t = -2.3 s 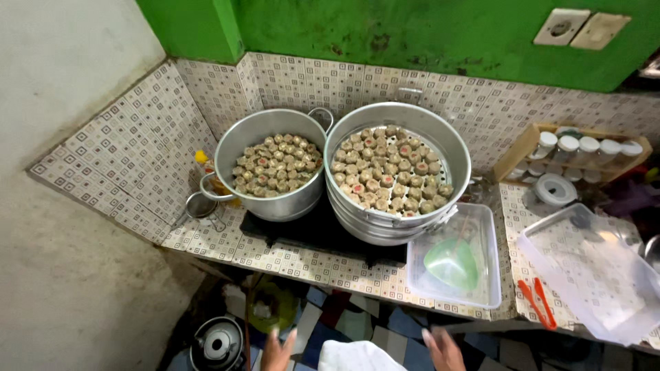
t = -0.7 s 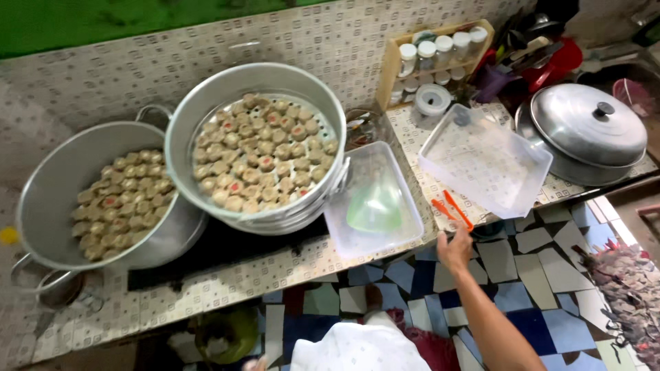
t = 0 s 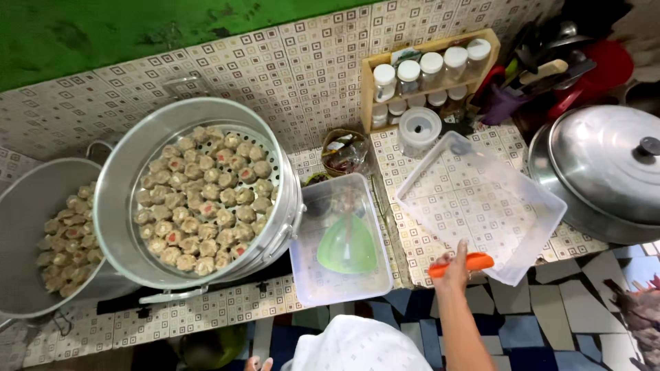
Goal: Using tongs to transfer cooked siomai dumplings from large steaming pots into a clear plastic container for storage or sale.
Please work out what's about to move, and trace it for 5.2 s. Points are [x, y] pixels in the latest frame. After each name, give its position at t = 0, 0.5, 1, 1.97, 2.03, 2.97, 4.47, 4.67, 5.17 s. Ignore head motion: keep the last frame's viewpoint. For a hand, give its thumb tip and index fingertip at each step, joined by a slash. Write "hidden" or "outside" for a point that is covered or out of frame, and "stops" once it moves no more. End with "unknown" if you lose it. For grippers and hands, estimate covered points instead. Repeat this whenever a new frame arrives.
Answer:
orange tongs: [462, 266] [477, 267] [494, 364] outside outside [103, 366] [59, 254] [12, 218] outside
large clear plastic container: [480, 204] [481, 212] [504, 257] hidden hidden outside outside outside outside
right hand: [460, 244]/[451, 257] [469, 252]/[471, 257] [484, 345]/[490, 356] outside outside [84, 367]/[112, 368] [55, 255]/[53, 251] [5, 232]/[16, 218] outside

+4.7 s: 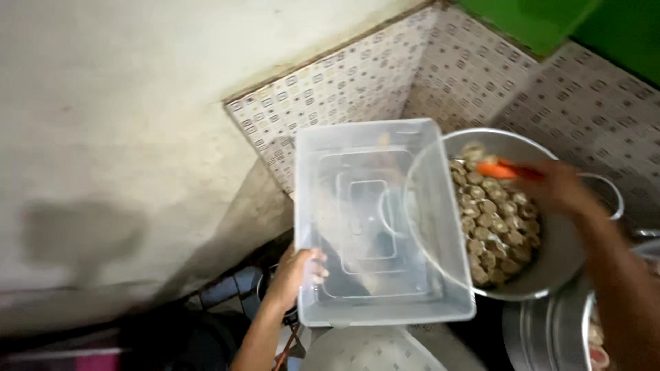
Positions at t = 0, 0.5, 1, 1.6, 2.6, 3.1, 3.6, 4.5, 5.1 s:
orange tongs: [507, 171] [383, 159] [439, 127] [419, 184] [343, 176] [470, 161] [426, 172] [366, 174] [361, 187]
large clear plastic container: [379, 222] [418, 238] [394, 231] [345, 228] [402, 233] [321, 226] [344, 227] [390, 232] [392, 234]
siomai dumpling with brown center: [472, 154] [355, 165] [339, 160] [293, 160] [334, 162] [266, 167] [284, 167] [322, 165] [325, 166]
siomai dumpling with yellow topping: hidden [369, 161] [354, 160] [309, 158] [292, 161] [282, 163] [301, 164] [340, 163] [342, 163]
siomai dumpling: hidden hidden hidden hidden hidden [270, 185] [289, 187] [324, 184] [324, 186]
left hand: [314, 252]/[319, 251] [344, 255]/[349, 253] [323, 256]/[334, 256] [283, 264]/[281, 238] [326, 262]/[332, 251] [266, 269]/[262, 242] [282, 271]/[280, 245] [316, 263]/[320, 249] [318, 266]/[323, 251]
right hand: [503, 184]/[506, 173] [407, 156]/[399, 153] [444, 139]/[435, 107] [421, 184]/[420, 179] [359, 174]/[357, 173] [463, 163]/[461, 152] [424, 180]/[435, 179] [375, 187]/[382, 174] [378, 179]/[372, 181]

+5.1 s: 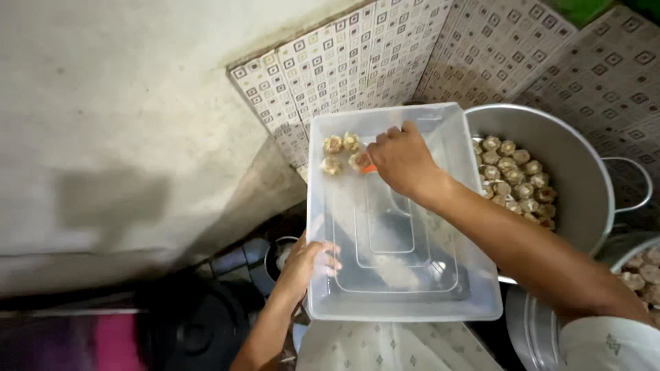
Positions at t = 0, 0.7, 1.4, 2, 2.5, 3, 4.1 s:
orange tongs: [369, 167] [478, 148] [494, 154] [411, 161] [383, 209] [365, 186] [467, 169]
large clear plastic container: [400, 216] [342, 207] [366, 212] [412, 216] [416, 217] [419, 230] [338, 211]
siomai dumpling with brown center: [333, 144] [288, 139] [309, 140] [347, 141] [349, 141] [360, 148] [278, 145]
siomai dumpling with yellow topping: [351, 141] [305, 135] [326, 136] [347, 137] [366, 137] [378, 146] [296, 139]
siomai dumpling: [331, 165] [289, 162] [310, 163] [345, 163] [347, 159] [358, 166] [280, 165]
siomai dumpling: [359, 161] [308, 157] [328, 158] [364, 160] [367, 159] [378, 167] [300, 160]
siomai dumpling: hidden hidden hidden [367, 140] [348, 178] [351, 186] [282, 187]
siomai dumpling: hidden hidden hidden [377, 145] [361, 186] [366, 200] [291, 201]
siomai dumpling: hidden hidden hidden [385, 151] [360, 203] [369, 218] [296, 219]
left hand: [323, 247]/[329, 231] [284, 245]/[280, 218] [302, 244]/[300, 219] [337, 241]/[339, 232] [341, 243]/[342, 230] [343, 251]/[343, 231] [279, 254]/[289, 244]
right hand: [388, 159]/[381, 161] [489, 158]/[488, 144] [500, 164]/[504, 152] [432, 187]/[420, 155] [397, 225]/[395, 203] [371, 190]/[394, 189] [471, 171]/[485, 170]

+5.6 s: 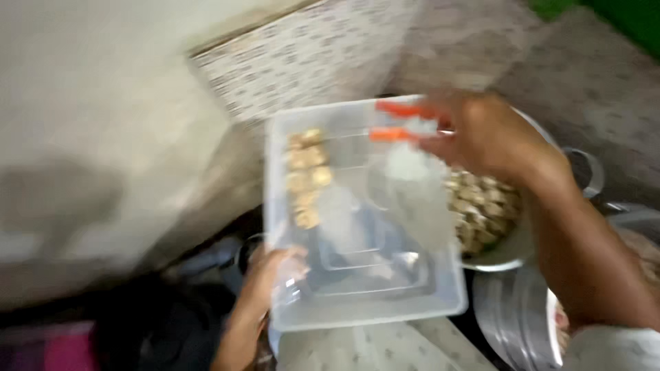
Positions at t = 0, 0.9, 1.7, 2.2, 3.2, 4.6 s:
orange tongs: [402, 122] [430, 164] [468, 131] [359, 194] [439, 152] [452, 141]
large clear plastic container: [363, 216] [341, 214] [349, 210] [374, 206] [323, 212] [339, 221]
siomai dumpling with brown center: [296, 141] [275, 144] [276, 147] [297, 142] [256, 148] [269, 151]
siomai dumpling with yellow topping: [312, 136] [293, 138] [294, 142] [315, 134] [273, 140] [287, 145]
siomai dumpling: [298, 160] [276, 162] [278, 165] [300, 160] [259, 167] [272, 171]
siomai dumpling: [315, 156] [296, 158] [299, 161] [320, 154] [278, 160] [292, 165]
siomai dumpling: [298, 181] [278, 186] [281, 187] [301, 181] [262, 189] [274, 194]
siomai dumpling: [304, 200] [288, 202] [292, 203] [313, 198] [273, 205] [284, 210]
siomai dumpling: [306, 217] [292, 220] [297, 220] [316, 216] [278, 222] [289, 229]
siomai dumpling: [321, 176] [303, 179] [306, 180] [325, 173] [287, 180] [299, 186]
siomai dumpling with red topping: hidden hidden [460, 119] [332, 197] [292, 201] [304, 209]
left hand: [285, 256]/[289, 238] [275, 257]/[270, 230] [287, 253]/[291, 245] [305, 248]/[303, 230] [266, 260]/[256, 229] [272, 267]/[268, 234]
right hand: [418, 149]/[414, 114] [429, 169]/[444, 175] [467, 147]/[472, 145] [370, 216]/[371, 188] [436, 153]/[450, 158] [453, 145]/[469, 145]

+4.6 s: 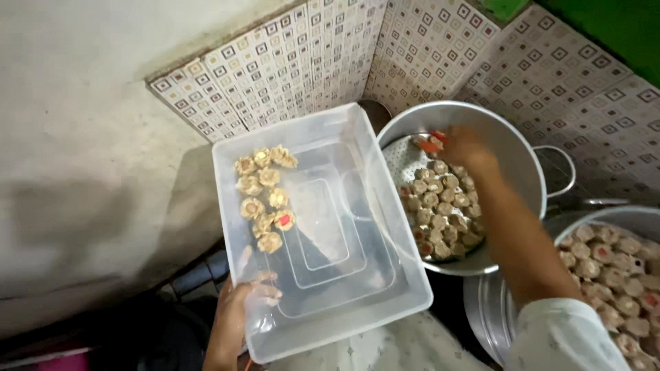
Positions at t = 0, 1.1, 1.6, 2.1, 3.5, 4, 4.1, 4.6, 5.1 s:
orange tongs: [431, 143] [434, 91] [432, 137] [470, 115] [368, 115] [450, 162] [441, 164] [465, 111] [356, 187]
large clear plastic container: [320, 231] [344, 227] [338, 226] [348, 219] [352, 229] [321, 224] [321, 226] [348, 218] [355, 214]
siomai dumpling with brown center: [244, 165] [274, 160] [268, 156] [272, 154] [286, 152] [254, 155] [255, 158] [272, 153] [278, 151]
siomai dumpling with yellow topping: [262, 158] [289, 153] [285, 149] [291, 147] [301, 148] [271, 148] [272, 151] [289, 146] [295, 145]
siomai dumpling: [249, 184] [275, 177] [270, 175] [275, 172] [286, 171] [256, 174] [257, 177] [274, 172] [280, 169]
siomai dumpling: [269, 177] [295, 171] [290, 169] [296, 167] [306, 166] [277, 168] [277, 171] [294, 166] [300, 162]
siomai dumpling: [252, 208] [277, 199] [272, 199] [278, 194] [287, 193] [259, 197] [260, 199] [277, 194] [284, 190]
siomai dumpling: [263, 224] [286, 216] [281, 214] [289, 210] [295, 212] [269, 213] [269, 216] [288, 210] [295, 208]
siomai dumpling: [269, 242] [291, 234] [286, 232] [293, 229] [297, 229] [274, 231] [275, 234] [292, 227] [299, 224]
siomai dumpling: [277, 198] [303, 192] [298, 189] [305, 188] [313, 188] [285, 188] [286, 191] [303, 186] [309, 182]
siomai dumpling with red topping: [284, 221] [306, 214] [302, 212] [310, 210] [315, 210] [289, 211] [291, 213] [309, 208] [315, 205]
siomai dumpling: [284, 158] [310, 152] [305, 151] [312, 150] [323, 150] [292, 151] [293, 153] [310, 150] [316, 147]
siomai dumpling: [436, 142] [319, 174] [312, 173] [319, 172] [326, 174] [300, 172] [301, 174] [318, 170] [323, 168]
siomai dumpling: hidden hidden hidden [454, 100] [335, 187] [307, 186] [308, 189] [325, 185] [331, 180]
siomai dumpling: hidden hidden hidden hidden hidden hidden hidden [441, 102] [335, 203]
left hand: [252, 283]/[249, 249] [275, 270]/[288, 263] [269, 270]/[266, 238] [280, 261]/[285, 247] [287, 273]/[300, 268] [256, 273]/[253, 237] [258, 274]/[253, 238] [280, 263]/[285, 248] [284, 262]/[292, 250]
right hand: [431, 147]/[449, 146] [425, 109]/[434, 90] [431, 137]/[445, 144] [459, 127]/[471, 112] [381, 124]/[396, 123] [459, 159]/[459, 149] [456, 156]/[448, 140] [465, 130]/[471, 111] [374, 192]/[364, 169]

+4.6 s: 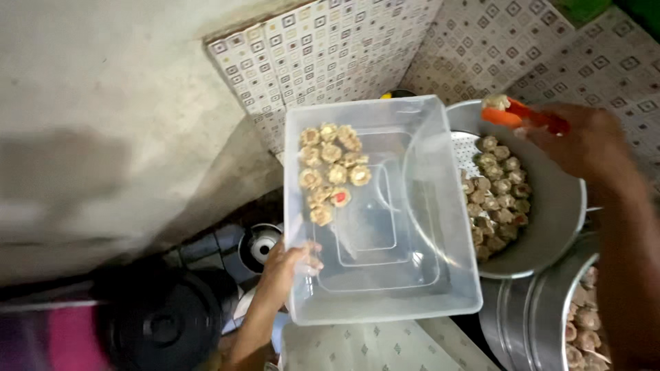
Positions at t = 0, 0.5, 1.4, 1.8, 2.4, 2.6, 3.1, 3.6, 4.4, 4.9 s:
orange tongs: [521, 116] [402, 181] [457, 148] [363, 219] [320, 234] [347, 240] [343, 238] [357, 211] [442, 183] [384, 207]
large clear plastic container: [379, 211] [386, 208] [354, 205] [384, 195] [376, 195] [376, 196] [390, 203] [390, 205] [356, 218] [365, 215]
siomai dumpling with brown center: [310, 136] [316, 135] [280, 140] [302, 132] [293, 136] [293, 138] [310, 136] [317, 133] [296, 144] [295, 146]
siomai dumpling with yellow topping: [329, 132] [335, 131] [297, 134] [319, 125] [311, 129] [311, 131] [329, 131] [336, 128] [315, 139] [313, 141]
siomai dumpling: [310, 156] [316, 153] [282, 159] [304, 150] [297, 154] [297, 156] [313, 155] [318, 152] [295, 163] [296, 164]
siomai dumpling: [331, 153] [337, 149] [302, 152] [325, 145] [318, 149] [318, 150] [334, 151] [338, 148] [316, 160] [317, 161]
siomai dumpling: [310, 178] [317, 176] [285, 181] [307, 172] [301, 175] [301, 177] [315, 178] [319, 174] [295, 186] [298, 187]
siomai dumpling: [320, 196] [326, 195] [295, 199] [319, 188] [313, 191] [312, 193] [326, 195] [323, 193] [301, 204] [304, 205]
siomai dumpling: [322, 213] [328, 212] [300, 216] [322, 206] [318, 209] [319, 211] [330, 212] [321, 210] [299, 223] [301, 223]
siomai dumpling: [337, 174] [343, 170] [311, 172] [334, 164] [327, 167] [327, 168] [342, 171] [346, 169] [322, 181] [323, 181]
siomai dumpling with red topping: [340, 197] [346, 194] [314, 196] [339, 187] [333, 189] [334, 191] [347, 195] [345, 193] [324, 207] [326, 207]
siomai dumpling: [350, 138] [355, 135] [319, 136] [341, 129] [332, 132] [332, 134] [351, 136] [357, 135] [334, 146] [334, 147]
siomai dumpling: [355, 160] [359, 158] [326, 156] [348, 150] [341, 153] [341, 154] [358, 157] [363, 156] [339, 168] [340, 168]
siomai dumpling: [360, 175] [365, 171] [334, 169] [356, 162] [349, 166] [349, 166] [365, 170] [368, 170] [344, 182] [345, 182]
siomai dumpling: [496, 104] [367, 195] [336, 192] [358, 183] [354, 187] [354, 188] [369, 192] [368, 189] [344, 204] [345, 202]
siomai dumpling: hidden hidden hidden [342, 210] [309, 238] [319, 240] [327, 235] [323, 234] [298, 247] [303, 247]
left hand: [307, 248]/[311, 234] [310, 247]/[317, 237] [289, 253]/[281, 227] [308, 232]/[313, 224] [304, 230]/[306, 218] [304, 230]/[307, 222] [315, 233]/[315, 219] [312, 234]/[308, 221] [285, 250]/[292, 242] [292, 247]/[296, 237]
right hand: [519, 136]/[526, 117] [421, 189]/[411, 164] [467, 152]/[477, 148] [389, 214]/[387, 217] [348, 237]/[341, 225] [372, 244]/[366, 239] [363, 251]/[364, 229] [380, 223]/[380, 196] [457, 185]/[460, 186] [398, 216]/[391, 194]

